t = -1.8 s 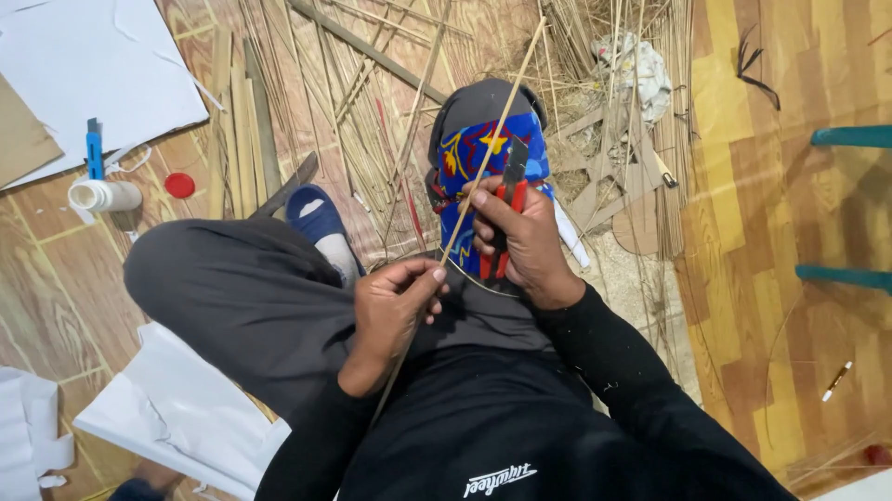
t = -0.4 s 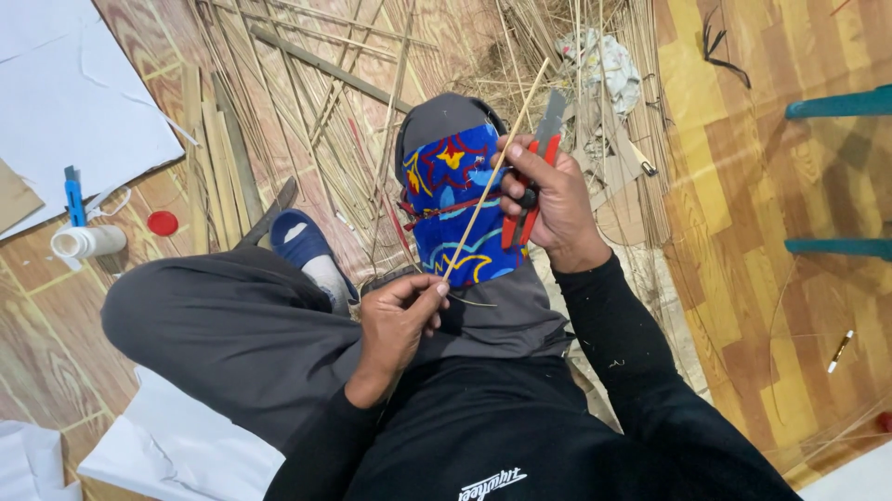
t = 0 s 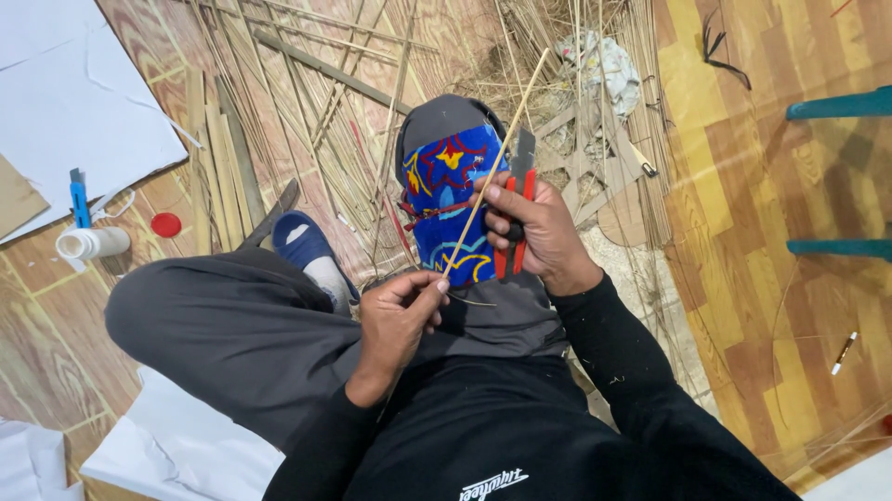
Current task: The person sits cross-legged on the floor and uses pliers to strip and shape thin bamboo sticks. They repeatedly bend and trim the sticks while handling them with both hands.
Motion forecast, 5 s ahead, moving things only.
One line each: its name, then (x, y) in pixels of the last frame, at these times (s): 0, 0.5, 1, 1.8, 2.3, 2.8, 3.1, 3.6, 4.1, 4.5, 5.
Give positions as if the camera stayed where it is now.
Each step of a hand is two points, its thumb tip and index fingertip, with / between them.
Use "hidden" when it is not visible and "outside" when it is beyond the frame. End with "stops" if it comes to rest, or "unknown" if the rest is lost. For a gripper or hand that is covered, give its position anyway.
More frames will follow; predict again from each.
red utility knife: (516, 209) (512, 211) (532, 178) (500, 225) (496, 231) (497, 226) (512, 189) (537, 125) (523, 157) (525, 171) (494, 216)
left hand: (442, 282)/(445, 279) (447, 281)/(445, 276) (449, 282)/(448, 276) (443, 280)/(440, 274) (438, 279)/(439, 276) (438, 280)/(437, 274) (439, 279)/(438, 273) (442, 278)/(441, 273) (438, 277)/(440, 275) (439, 281)/(445, 279) (438, 252)/(448, 253)
right hand: (485, 187)/(478, 181) (481, 192)/(475, 185) (509, 153)/(501, 146) (467, 210)/(459, 204) (462, 219)/(456, 209) (463, 214)/(455, 202) (477, 176)/(472, 163) (510, 101)/(505, 92) (497, 132)/(491, 127) (498, 150)/(496, 143) (452, 212)/(455, 201)

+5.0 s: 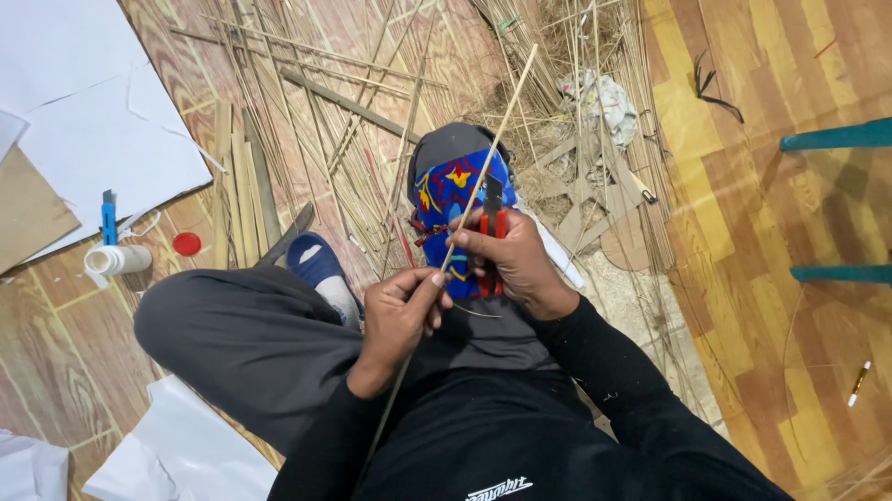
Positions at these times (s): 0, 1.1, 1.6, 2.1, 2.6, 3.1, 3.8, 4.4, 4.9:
thin bamboo stick: (449, 255) (440, 267) (418, 315) (417, 285) (440, 254) (430, 279) (387, 391) (441, 253) (428, 283)
red utility knife: (492, 239) (505, 227) (505, 221) (496, 235) (500, 229) (499, 230) (500, 224) stops
left hand: (438, 273)/(448, 274) (447, 251)/(455, 254) (415, 320)/(424, 323) (413, 288)/(422, 291) (447, 232)/(455, 239) (435, 265)/(444, 270) (383, 395)/(391, 407) (452, 223)/(462, 227) (434, 262)/(443, 268)
right hand: (452, 235)/(455, 225) (476, 238)/(472, 220) (479, 223)/(478, 208) (471, 242)/(469, 227) (473, 236)/(465, 221) (471, 235)/(467, 217) (473, 230)/(472, 211) stops

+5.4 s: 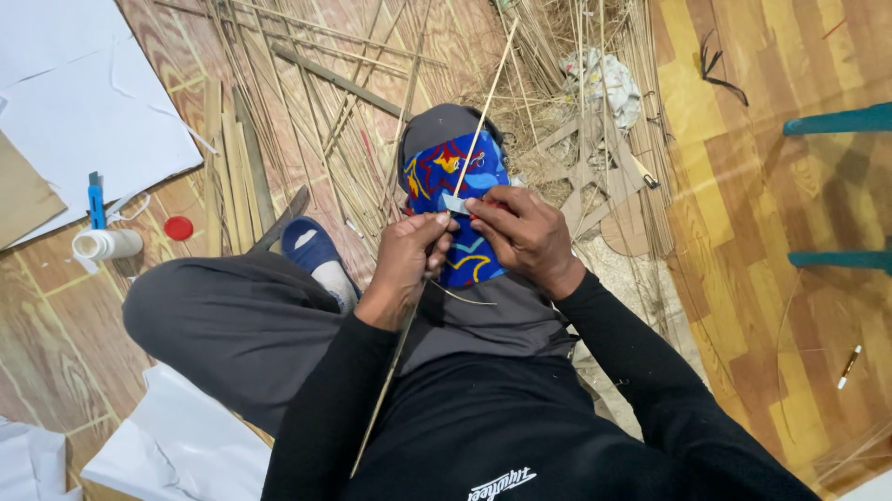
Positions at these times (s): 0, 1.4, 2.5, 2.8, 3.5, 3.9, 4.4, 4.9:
thin bamboo stick: (436, 242) (435, 259) (391, 368) (395, 292) (437, 239) (439, 238) (439, 241) (448, 251)
red utility knife: (499, 214) (499, 221) (501, 214) (511, 225) (480, 221) (482, 221) (484, 222) (515, 182)
left hand: (446, 215)/(455, 221) (442, 232)/(452, 237) (387, 369)/(396, 380) (391, 308)/(400, 308) (424, 280)/(427, 278) (432, 277)/(430, 275) (432, 278)/(430, 273) (435, 281)/(438, 276)
right hand: (472, 217)/(468, 205) (470, 226)/(468, 215) (481, 215)/(478, 195) (516, 198)/(491, 183) (446, 208)/(440, 202) (450, 207)/(440, 199) (447, 211)/(442, 199) (484, 166)/(480, 151)

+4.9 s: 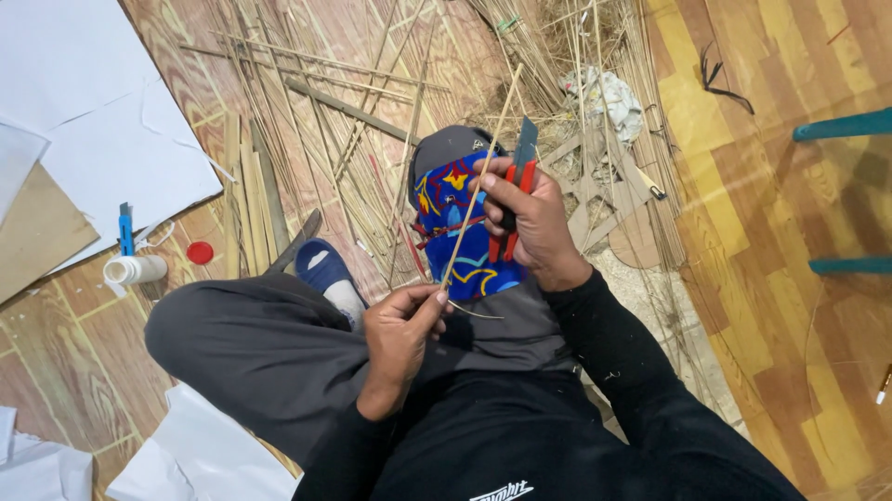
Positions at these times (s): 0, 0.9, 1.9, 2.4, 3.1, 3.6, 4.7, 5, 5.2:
thin bamboo stick: (452, 262) (460, 272) (453, 249) (454, 246) (456, 239) (443, 232) (444, 232) (439, 250) (439, 243)
red utility knife: (513, 192) (552, 144) (498, 238) (497, 237) (501, 233) (492, 247) (488, 240) (489, 236) (492, 229)
left hand: (440, 291)/(443, 286) (451, 293)/(452, 289) (446, 275)/(446, 269) (447, 272)/(448, 266) (447, 269)/(447, 262) (443, 237)/(444, 233) (443, 249)/(442, 240) (439, 263)/(436, 251) (440, 246)/(439, 235)
right hand: (483, 178)/(479, 165) (527, 119)/(525, 108) (461, 232)/(458, 224) (462, 229)/(458, 222) (471, 221)/(467, 213) (469, 247)/(465, 224) (462, 242)/(454, 224) (465, 239)/(460, 222) (470, 226)/(467, 211)

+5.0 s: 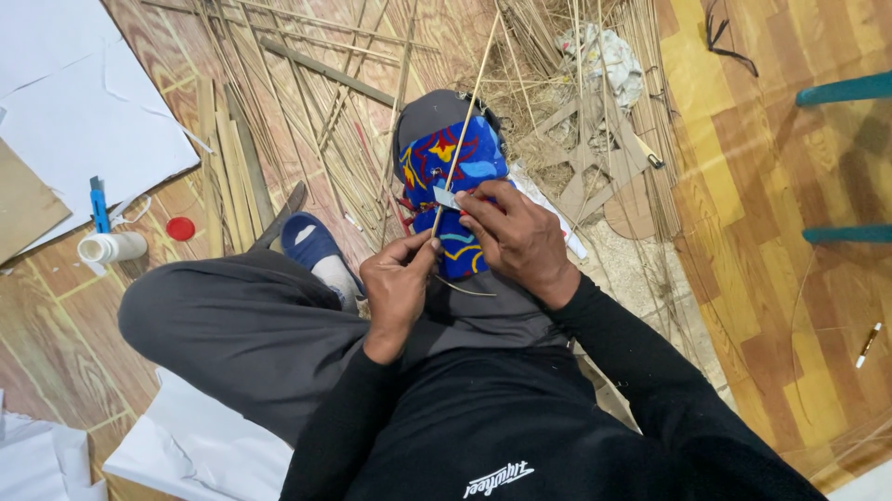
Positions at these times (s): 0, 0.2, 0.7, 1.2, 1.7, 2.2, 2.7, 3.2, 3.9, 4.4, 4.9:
thin bamboo stick: (435, 227) (435, 219) (432, 220) (438, 207) (425, 241) (393, 328) (360, 307) (441, 230) (439, 229) (430, 248) (433, 248)
left hand: (434, 241)/(431, 228) (435, 223)/(434, 212) (430, 225)/(430, 214) (437, 210)/(438, 201) (422, 253)/(421, 244) (391, 340)/(390, 331) (359, 310)/(357, 302) (447, 218)/(448, 211) (441, 225)/(444, 218) (427, 253)/(430, 245) (429, 251)/(434, 245)
right hand: (462, 216)/(456, 198) (467, 202)/(463, 186) (465, 204)/(461, 188) (463, 209)/(456, 193) (464, 204)/(463, 189) (466, 205)/(465, 185) (483, 199)/(477, 179) (473, 227)/(467, 210) (469, 221)/(462, 207) (470, 216)/(464, 201) (471, 214)/(467, 199)

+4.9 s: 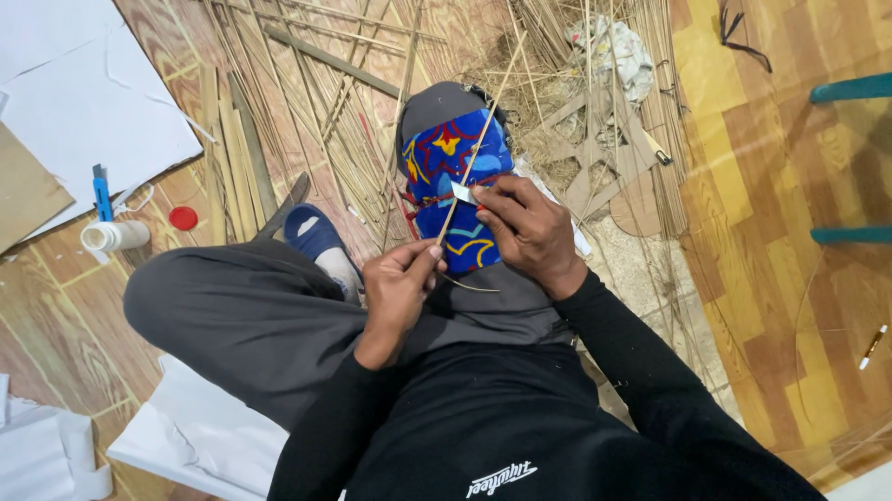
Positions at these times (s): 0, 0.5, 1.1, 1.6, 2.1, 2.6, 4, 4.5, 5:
thin bamboo stick: (439, 244) (412, 307) (347, 393) (433, 225) (439, 228) (418, 291) (416, 300) (427, 250) (434, 247)
left hand: (435, 247)/(440, 241) (408, 313)/(410, 303) (343, 402)/(348, 389) (432, 215)/(441, 213) (444, 211)/(449, 207) (413, 291)/(420, 283) (411, 302)/(420, 297) (419, 255)/(430, 249) (437, 235)/(448, 232)

